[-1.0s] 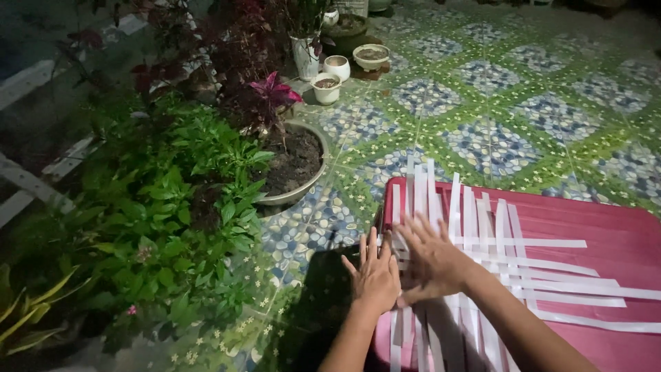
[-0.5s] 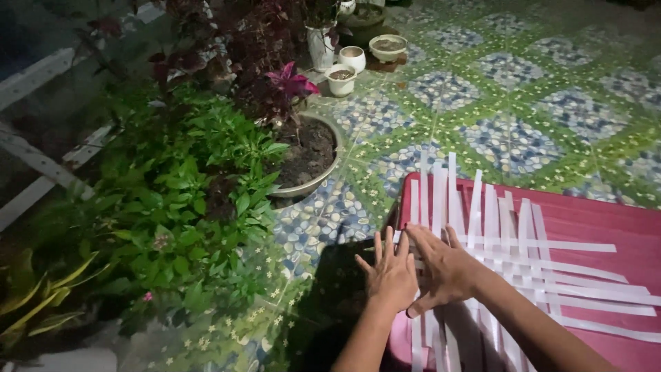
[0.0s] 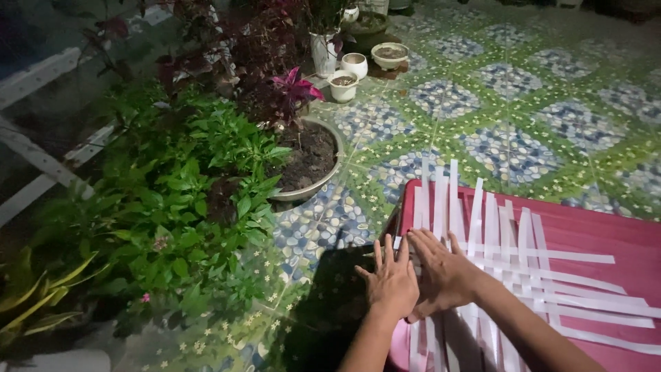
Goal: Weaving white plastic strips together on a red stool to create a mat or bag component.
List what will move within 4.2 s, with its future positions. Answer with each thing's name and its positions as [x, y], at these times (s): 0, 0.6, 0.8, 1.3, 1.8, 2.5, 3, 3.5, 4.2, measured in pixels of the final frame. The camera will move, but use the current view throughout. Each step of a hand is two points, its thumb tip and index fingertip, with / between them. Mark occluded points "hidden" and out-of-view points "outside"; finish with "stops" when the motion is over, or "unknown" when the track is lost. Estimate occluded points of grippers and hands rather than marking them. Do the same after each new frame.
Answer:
right hand: [411, 322]/[409, 231] [415, 324]/[414, 235] [416, 321]/[414, 235] [430, 321]/[428, 236] [432, 322]/[436, 235] [447, 319]/[443, 240] [451, 318]/[449, 236] [458, 307]/[461, 231] [457, 288]/[478, 231]

